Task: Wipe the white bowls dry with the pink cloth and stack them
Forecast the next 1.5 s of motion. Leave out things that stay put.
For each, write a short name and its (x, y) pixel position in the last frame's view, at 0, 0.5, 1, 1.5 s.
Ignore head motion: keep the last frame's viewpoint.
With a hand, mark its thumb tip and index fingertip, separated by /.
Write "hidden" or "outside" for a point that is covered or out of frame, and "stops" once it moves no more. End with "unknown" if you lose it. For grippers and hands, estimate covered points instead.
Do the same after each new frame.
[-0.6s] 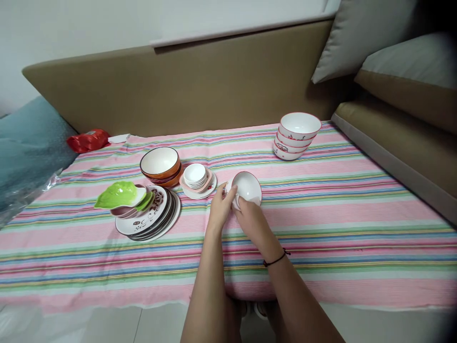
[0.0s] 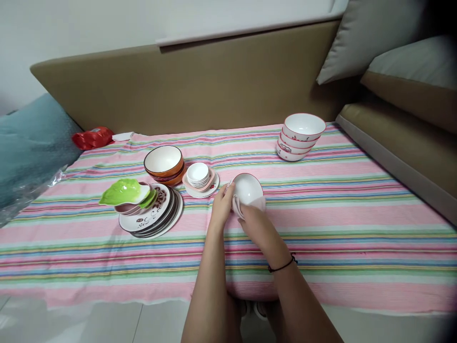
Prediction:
pale pink cloth: (251, 206) (250, 200) (256, 201) (237, 197)
right hand: (240, 213)/(233, 202) (235, 203)/(235, 198) (243, 214)/(233, 200) (239, 206)/(232, 189)

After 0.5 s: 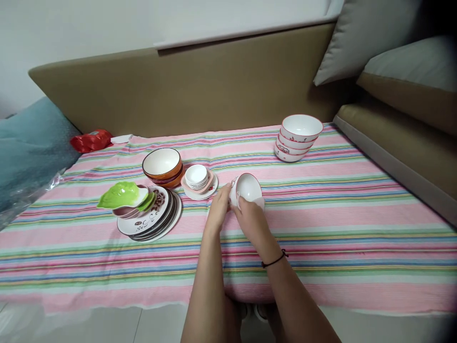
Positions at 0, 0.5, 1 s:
pale pink cloth: (248, 202) (255, 203) (236, 199)
right hand: (233, 205)/(234, 200) (242, 216)/(232, 202) (237, 208)/(231, 191)

